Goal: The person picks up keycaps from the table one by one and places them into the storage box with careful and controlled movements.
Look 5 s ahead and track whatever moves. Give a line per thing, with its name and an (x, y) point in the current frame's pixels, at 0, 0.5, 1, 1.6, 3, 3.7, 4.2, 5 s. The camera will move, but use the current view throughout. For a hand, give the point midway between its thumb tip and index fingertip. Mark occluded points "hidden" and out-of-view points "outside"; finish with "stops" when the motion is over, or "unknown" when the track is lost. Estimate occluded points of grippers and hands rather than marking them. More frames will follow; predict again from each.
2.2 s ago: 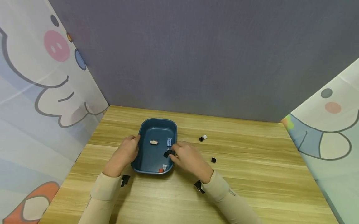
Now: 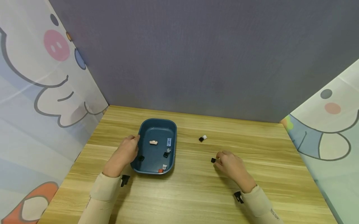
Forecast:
black keycap: (213, 161) (213, 160) (213, 160) (198, 154) (159, 161) stops
right hand: (217, 165) (217, 166) (216, 165) (200, 159) (174, 156) (199, 145) (203, 143) (203, 143)

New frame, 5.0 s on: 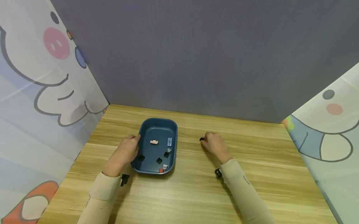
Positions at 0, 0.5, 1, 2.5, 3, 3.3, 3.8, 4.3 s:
black keycap: (202, 139) (197, 135) (181, 136) (162, 154) stops
right hand: (203, 143) (198, 139) (182, 140) (186, 134) (203, 134) (208, 136) (207, 141) (208, 141)

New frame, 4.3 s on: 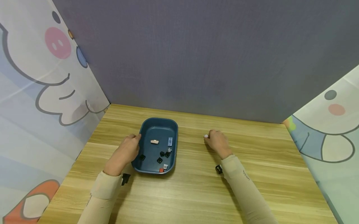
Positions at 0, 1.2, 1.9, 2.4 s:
white keycap: (206, 136) (195, 127) (166, 127) (158, 136)
right hand: (209, 141) (195, 131) (166, 130) (164, 131)

